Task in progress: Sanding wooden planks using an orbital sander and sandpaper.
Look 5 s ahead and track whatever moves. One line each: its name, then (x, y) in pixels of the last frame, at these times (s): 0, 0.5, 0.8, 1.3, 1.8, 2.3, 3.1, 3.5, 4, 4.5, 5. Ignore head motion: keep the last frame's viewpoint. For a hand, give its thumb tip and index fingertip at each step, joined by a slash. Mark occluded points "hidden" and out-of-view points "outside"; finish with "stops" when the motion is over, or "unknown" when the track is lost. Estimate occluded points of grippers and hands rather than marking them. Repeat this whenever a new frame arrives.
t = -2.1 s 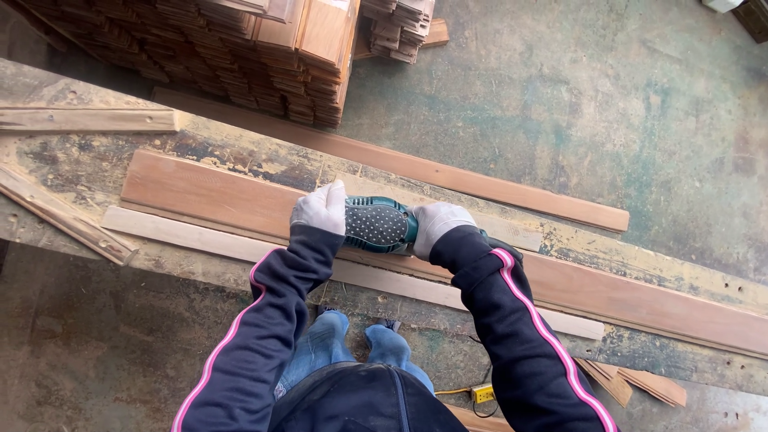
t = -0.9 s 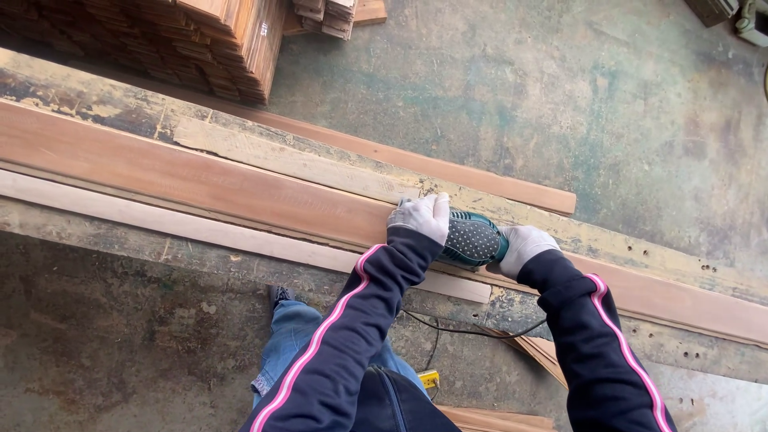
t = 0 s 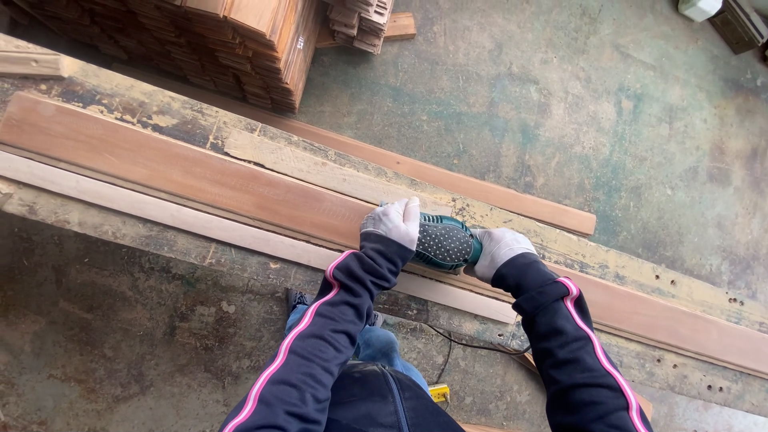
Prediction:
teal and black orbital sander: (444, 244) (413, 236) (393, 230) (361, 224) (407, 237) (480, 257) (480, 257) (446, 245) (406, 234) (425, 244) (497, 263)
left hand: (414, 200)/(413, 212) (380, 192)/(380, 202) (358, 187)/(360, 198) (323, 179)/(327, 191) (374, 192)/(373, 205) (452, 213)/(446, 225) (453, 214)/(450, 225) (415, 201)/(414, 213) (371, 192)/(372, 202) (391, 200)/(389, 211) (468, 220)/(462, 231)
right hand: (466, 271)/(468, 250) (436, 261)/(440, 244) (416, 256)/(421, 240) (388, 246)/(389, 226) (430, 261)/(434, 241) (491, 281)/(496, 258) (491, 280)/(498, 261) (464, 267)/(468, 248) (428, 257)/(433, 239) (450, 266)/(448, 246) (507, 287)/(513, 265)

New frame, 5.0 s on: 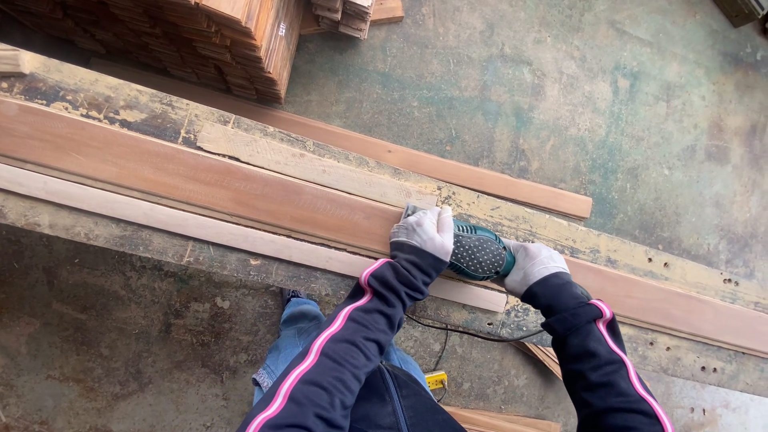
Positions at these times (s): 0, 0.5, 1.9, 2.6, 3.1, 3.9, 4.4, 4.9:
teal and black orbital sander: (478, 252) (499, 248) (388, 212) (363, 201) (347, 191) (297, 179) (235, 171) (336, 204)
left hand: (446, 209)/(442, 221) (470, 203)/(465, 215) (350, 164)/(352, 176) (325, 151)/(331, 162) (305, 142)/(313, 155) (251, 127)/(262, 147) (187, 121)/(205, 144) (296, 152)/(304, 171)
right hand: (488, 276)/(494, 254) (508, 275)/(518, 255) (408, 240)/(416, 219) (386, 226)/(394, 209) (370, 218)/(377, 200) (331, 200)/(336, 185) (262, 193)/(275, 179) (366, 222)/(367, 211)

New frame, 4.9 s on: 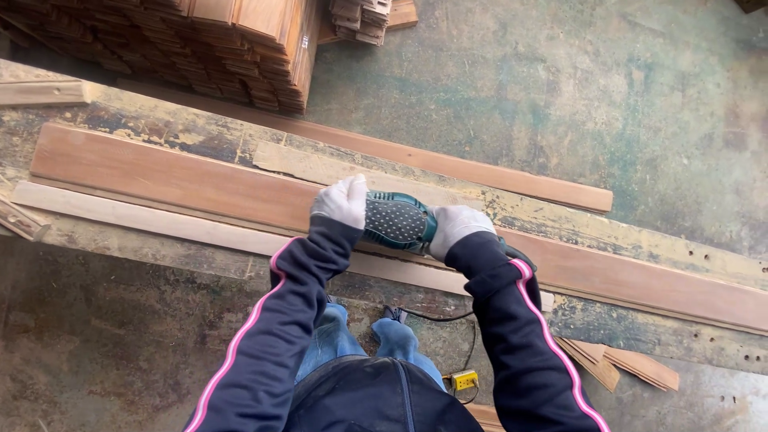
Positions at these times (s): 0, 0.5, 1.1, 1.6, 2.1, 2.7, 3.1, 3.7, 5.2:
teal and black orbital sander: (397, 222) (508, 249) (496, 253) (547, 261) (625, 279) (538, 254) (472, 242) (370, 225) (347, 218)
left hand: (358, 175)/(361, 191) (481, 202)/(469, 218) (471, 206)/(463, 221) (518, 214)/(508, 229) (599, 234)/(586, 249) (507, 213)/(501, 228) (429, 200)/(428, 214) (321, 177)/(331, 194) (300, 165)/(311, 183)
right hand: (429, 238)/(426, 227) (527, 277)/(527, 255) (524, 280)/(522, 259) (562, 288)/(565, 268) (625, 305)/(631, 284) (555, 281)/(558, 260) (493, 269)/(494, 245) (395, 254)/(397, 228) (374, 248)/(382, 227)

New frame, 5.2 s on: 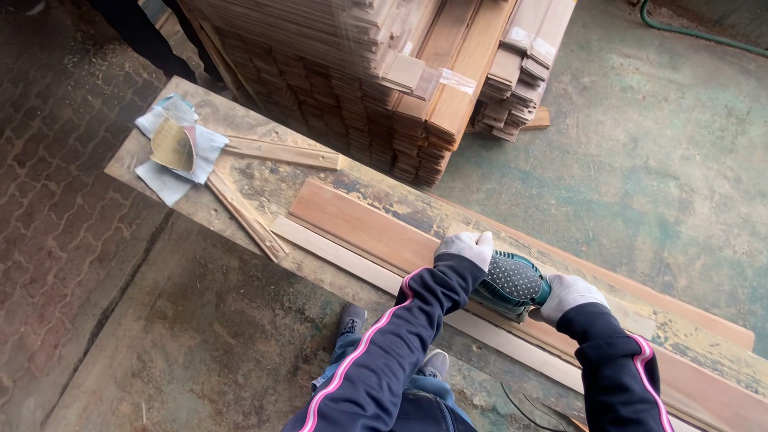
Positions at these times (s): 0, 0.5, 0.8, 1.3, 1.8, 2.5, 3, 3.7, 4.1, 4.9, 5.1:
teal and black orbital sander: (512, 282) (416, 231) (385, 215) (443, 245) (466, 269) (400, 237) (451, 261) (502, 279) (459, 261) (400, 229) (446, 249)
left hand: (487, 232)/(483, 245) (389, 182)/(392, 202) (360, 170)/(365, 189) (416, 196)/(417, 222) (443, 221)/(442, 238) (375, 192)/(372, 219) (425, 213)/(423, 236) (475, 232)/(474, 249) (433, 216)/(432, 234) (374, 186)/(374, 211) (420, 200)/(420, 221)
right hand: (532, 314)/(537, 297) (435, 258)/(443, 244) (400, 240)/(410, 230) (462, 276)/(472, 263) (480, 300)/(491, 284) (422, 261)/(424, 246) (470, 286)/(478, 274) (514, 307)/(525, 290) (471, 286)/(480, 269) (428, 251)/(426, 233) (461, 276)/(469, 259)

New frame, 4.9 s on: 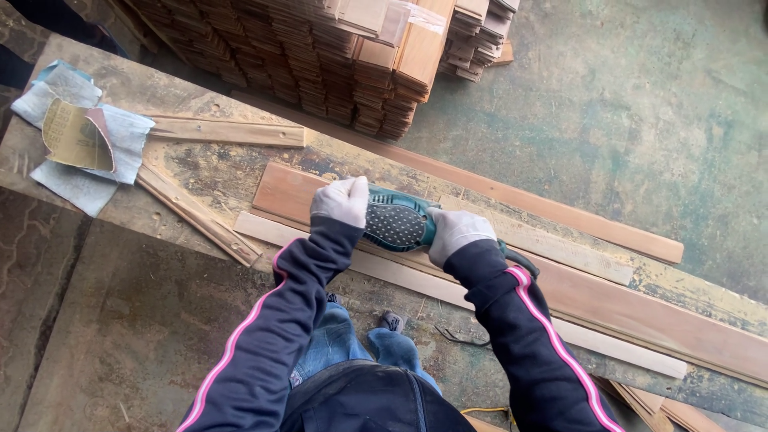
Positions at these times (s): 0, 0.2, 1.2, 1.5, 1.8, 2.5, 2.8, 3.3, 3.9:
teal and black orbital sander: (397, 222) (448, 237) (517, 268) (473, 257) (462, 251) (526, 277) (464, 259) (388, 234) (416, 241)
left hand: (363, 175)/(364, 204) (415, 186)/(416, 207) (499, 224)/(489, 237) (453, 212)/(446, 228) (440, 207)/(434, 222) (501, 230)/(494, 244) (439, 217)/(434, 232) (358, 193)/(356, 211) (390, 200)/(388, 210)
right hand: (432, 244)/(426, 222) (468, 264)/(472, 244) (530, 295)/(538, 276) (496, 279)/(495, 260) (488, 271)/(483, 253) (537, 301)/(541, 283) (489, 278)/(485, 260) (425, 255)/(423, 243) (465, 268)/(458, 256)

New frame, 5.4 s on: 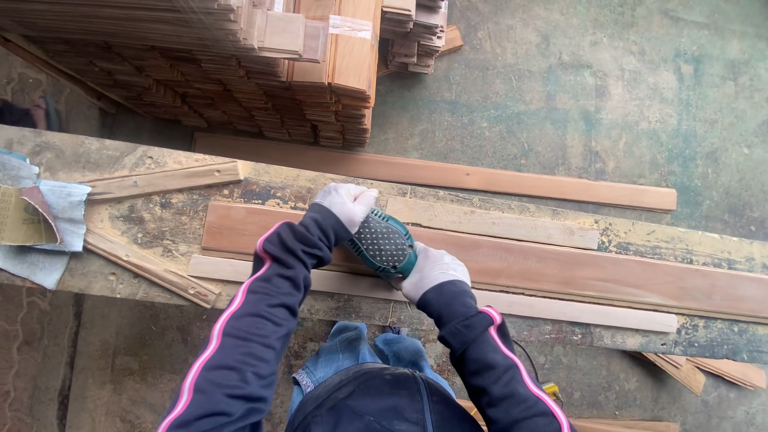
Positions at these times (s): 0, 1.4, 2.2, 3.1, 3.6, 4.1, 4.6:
teal and black orbital sander: (383, 244) (389, 246) (546, 259) (717, 295) (639, 284) (554, 263) (510, 254)
left hand: (371, 194)/(366, 211) (375, 187)/(373, 202) (539, 204)/(529, 216) (738, 242)/(713, 251) (649, 231)/(631, 243) (550, 211)/(535, 222) (502, 209)/(493, 223)
right hand: (392, 280)/(408, 257) (397, 279)/(411, 258) (553, 294)/(563, 275) (705, 330)/(716, 318) (637, 314)/(646, 299) (566, 293)/(573, 280) (546, 290)/(542, 277)

